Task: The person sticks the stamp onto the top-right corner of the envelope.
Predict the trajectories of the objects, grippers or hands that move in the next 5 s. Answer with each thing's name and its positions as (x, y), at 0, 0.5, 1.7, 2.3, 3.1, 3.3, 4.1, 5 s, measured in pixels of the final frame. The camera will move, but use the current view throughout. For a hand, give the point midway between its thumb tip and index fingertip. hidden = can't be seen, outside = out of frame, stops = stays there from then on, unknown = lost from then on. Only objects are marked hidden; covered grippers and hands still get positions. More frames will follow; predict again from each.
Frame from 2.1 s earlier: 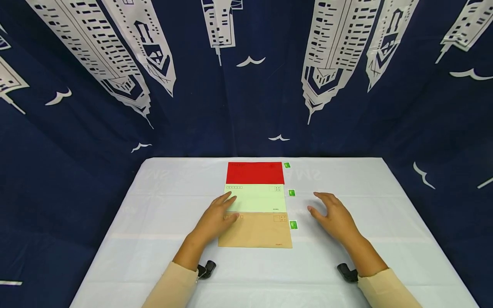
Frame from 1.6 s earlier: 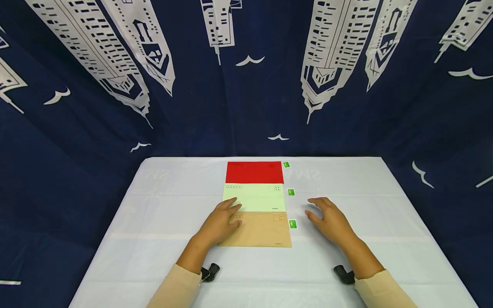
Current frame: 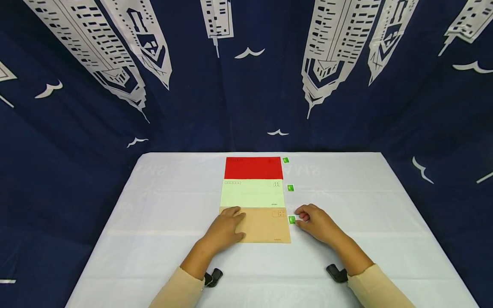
green postage stamp: (292, 220) (292, 220) (292, 220) (293, 219) (294, 214) (293, 213) (289, 210) (284, 211)
right hand: (301, 219) (300, 219) (300, 219) (302, 218) (303, 216) (302, 216) (298, 213) (292, 214)

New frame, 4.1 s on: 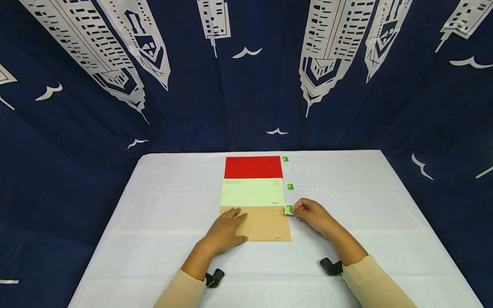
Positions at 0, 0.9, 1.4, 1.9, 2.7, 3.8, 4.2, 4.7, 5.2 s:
green postage stamp: (289, 209) (283, 210) (283, 210) (281, 210) (278, 211) stops
right hand: (298, 211) (292, 212) (291, 212) (289, 212) (287, 213) stops

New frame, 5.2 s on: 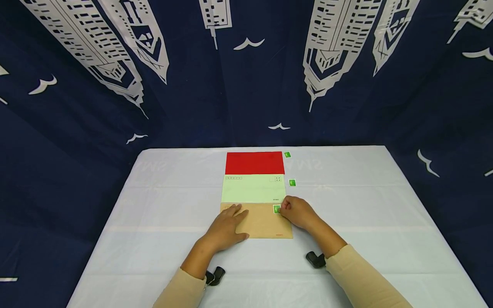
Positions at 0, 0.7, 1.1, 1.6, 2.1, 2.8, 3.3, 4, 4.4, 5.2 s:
right hand: (287, 211) (285, 210) (285, 210) (284, 209) (287, 205) (292, 204) (297, 199) (303, 190) (305, 185) (305, 182)

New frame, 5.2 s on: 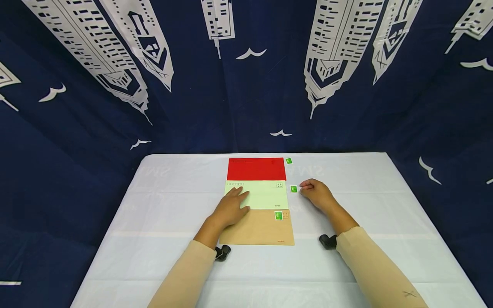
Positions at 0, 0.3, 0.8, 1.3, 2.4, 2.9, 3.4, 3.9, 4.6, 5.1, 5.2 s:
green postage stamp: (293, 189) (293, 189) (293, 189) (294, 189) (296, 189) (296, 189) (297, 187) (296, 185) (289, 183) (284, 182) (284, 182)
right hand: (306, 188) (305, 188) (304, 189) (303, 188) (305, 190) (305, 190) (305, 189) (305, 187) (298, 185) (294, 185) (293, 185)

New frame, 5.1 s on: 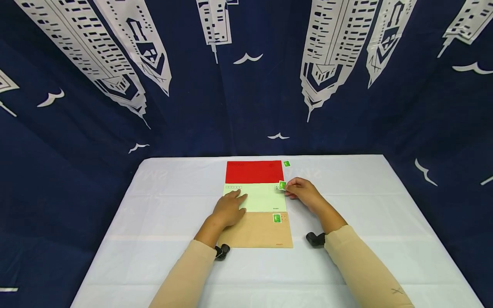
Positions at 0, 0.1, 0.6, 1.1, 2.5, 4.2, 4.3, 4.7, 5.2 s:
green postage stamp: (282, 185) (281, 185) (279, 185) (277, 186) (272, 186) stops
right hand: (291, 187) (290, 187) (287, 187) (286, 187) (281, 187) (282, 189) (282, 188) (283, 186) (285, 185)

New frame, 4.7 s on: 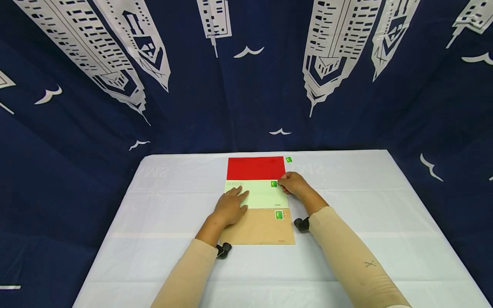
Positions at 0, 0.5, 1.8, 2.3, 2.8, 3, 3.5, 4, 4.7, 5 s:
right hand: (285, 183) (287, 181) (287, 184) (294, 175) (299, 167) (299, 165) (299, 162) stops

